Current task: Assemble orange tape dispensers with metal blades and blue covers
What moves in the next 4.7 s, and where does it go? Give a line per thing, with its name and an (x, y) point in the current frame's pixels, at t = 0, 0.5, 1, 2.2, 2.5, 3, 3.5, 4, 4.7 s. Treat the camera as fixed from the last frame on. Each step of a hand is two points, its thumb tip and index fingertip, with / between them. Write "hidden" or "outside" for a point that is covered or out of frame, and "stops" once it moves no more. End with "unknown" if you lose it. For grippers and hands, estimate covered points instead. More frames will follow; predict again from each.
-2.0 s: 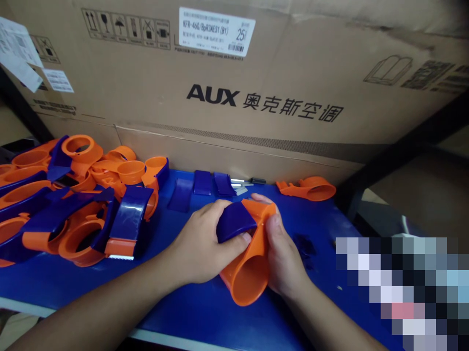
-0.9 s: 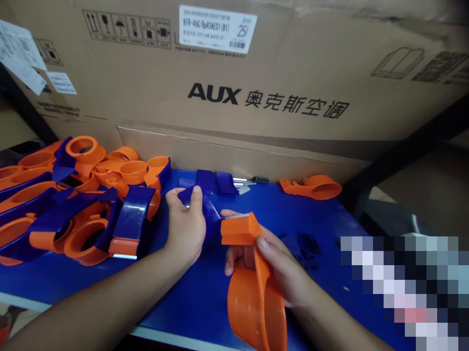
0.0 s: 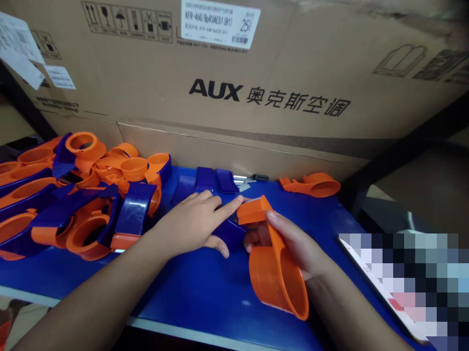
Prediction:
orange tape dispenser body: (274, 259) (266, 238) (253, 247) (252, 247) (253, 238) (259, 256) (269, 265) (270, 272) (269, 276)
blue plastic dispenser cover: (229, 232) (225, 203) (228, 208) (235, 217) (235, 219) (237, 237) (250, 247) (252, 253) (250, 257)
left hand: (230, 251)/(242, 198) (221, 211)/(227, 206) (243, 211)/(235, 194) (245, 222)/(245, 207) (246, 230)/(242, 200) (231, 240)/(262, 217) (244, 250)/(262, 226) (250, 269)/(269, 234) (242, 263)/(271, 230)
right hand: (263, 207)/(242, 206) (273, 194)/(262, 185) (256, 201)/(246, 191) (257, 202)/(249, 194) (251, 217)/(259, 187) (238, 257)/(263, 228) (238, 270)/(287, 243) (243, 278)/(277, 255) (237, 280)/(277, 254)

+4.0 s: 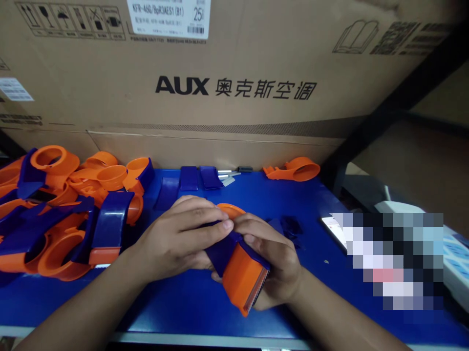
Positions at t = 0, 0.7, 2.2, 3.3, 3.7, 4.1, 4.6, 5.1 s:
orange tape dispenser body: (242, 265) (241, 269) (245, 229) (235, 209) (236, 211) (238, 210) (232, 205) (216, 188)
blue plastic dispenser cover: (224, 249) (223, 253) (221, 228) (216, 213) (217, 215) (219, 213) (210, 210) (199, 193)
left hand: (226, 265)/(237, 228) (220, 259)/(240, 223) (229, 281)/(236, 199) (224, 226)/(219, 184) (226, 229)/(221, 186) (225, 228)/(221, 185) (220, 223)/(213, 179) (214, 208)/(196, 165)
right hand: (220, 275)/(241, 248) (216, 278)/(241, 248) (225, 249)/(247, 206) (289, 232)/(313, 209) (344, 240)/(363, 229) (333, 240)/(355, 230) (216, 225)/(235, 181) (206, 205)/(222, 162)

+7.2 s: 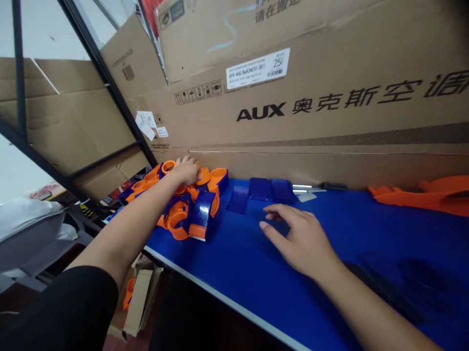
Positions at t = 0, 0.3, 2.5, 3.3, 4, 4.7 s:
orange tape dispenser body with ribbed arm: (192, 174) (187, 157) (277, 196) (271, 208) (268, 198) (305, 230)
left hand: (203, 174)/(201, 167) (197, 147)/(195, 149) (282, 204)/(266, 183) (253, 183)/(257, 183) (251, 186)/(258, 187) (277, 198)/(283, 196)

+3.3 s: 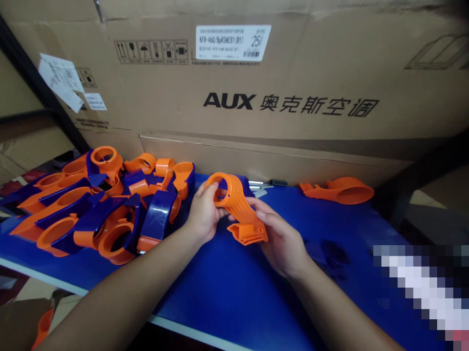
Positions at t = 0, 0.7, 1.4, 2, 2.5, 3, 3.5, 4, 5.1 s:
orange tape dispenser body with ribbed arm: (236, 208) (234, 198) (267, 230) (337, 211) (323, 204) (299, 208) (256, 217) (241, 221) (263, 240)
serrated metal blade: hidden hidden hidden (262, 194) (260, 184) (258, 175) (234, 220) (226, 200) (236, 227)
left hand: (217, 180)/(221, 179) (215, 183)/(221, 183) (242, 197)/(246, 194) (244, 187)/(249, 185) (271, 191)/(271, 191) (252, 181)/(255, 182) (223, 218)/(233, 214) (217, 202)/(223, 203) (225, 219)/(236, 218)
right hand: (252, 209)/(239, 200) (250, 235)/(242, 197) (232, 224)/(259, 181) (292, 193)/(336, 167) (287, 188)/(329, 168) (264, 200)/(303, 171) (242, 214)/(256, 183) (237, 225)/(239, 197) (262, 197)/(254, 210)

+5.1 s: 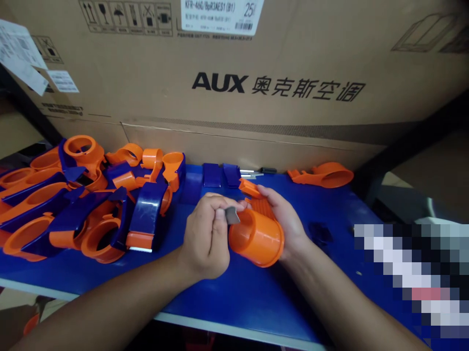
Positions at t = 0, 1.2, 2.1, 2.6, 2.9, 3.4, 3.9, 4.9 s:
orange tape dispenser body with ribbed arm: (256, 226) (256, 224) (233, 209) (249, 189) (249, 191) (242, 202) (246, 199) (257, 188)
serrated metal blade: (232, 215) (226, 204) (212, 174) (232, 191) (229, 192) (236, 199) (220, 195) (235, 205)
left hand: (220, 207)/(231, 206) (218, 199)/(228, 208) (203, 178)/(208, 175) (229, 198)/(225, 190) (227, 198)/(224, 191) (230, 208)/(234, 204) (224, 198)/(229, 187) (223, 202)/(236, 204)
right hand: (255, 184)/(248, 198) (280, 188)/(253, 168) (232, 232)/(240, 212) (239, 205)/(253, 194) (240, 207)/(254, 194) (236, 220)/(246, 204) (242, 208)/(249, 199) (247, 206)/(258, 198)

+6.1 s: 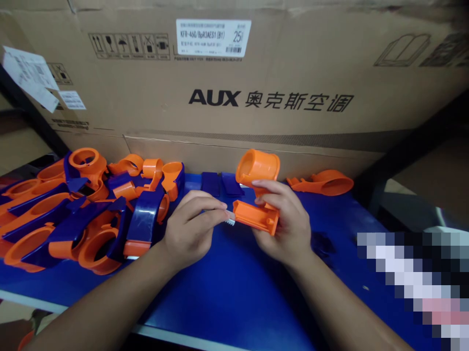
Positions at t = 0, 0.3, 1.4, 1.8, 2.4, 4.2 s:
orange tape dispenser body with ribbed arm: (258, 193) (252, 192) (248, 196) (246, 196) (248, 198) (285, 185)
serrated metal blade: (229, 217) (230, 221) (237, 217) (232, 211) (236, 214) (276, 216)
left hand: (215, 211)/(232, 216) (216, 213)/(232, 219) (235, 227)/(231, 197) (231, 218)/(223, 194) (227, 215)/(229, 200) (241, 184)/(239, 179)
right hand: (251, 211)/(254, 205) (251, 213)/(252, 207) (245, 218)/(241, 206) (245, 216)/(242, 205) (246, 215)/(244, 203) (258, 201)/(284, 197)

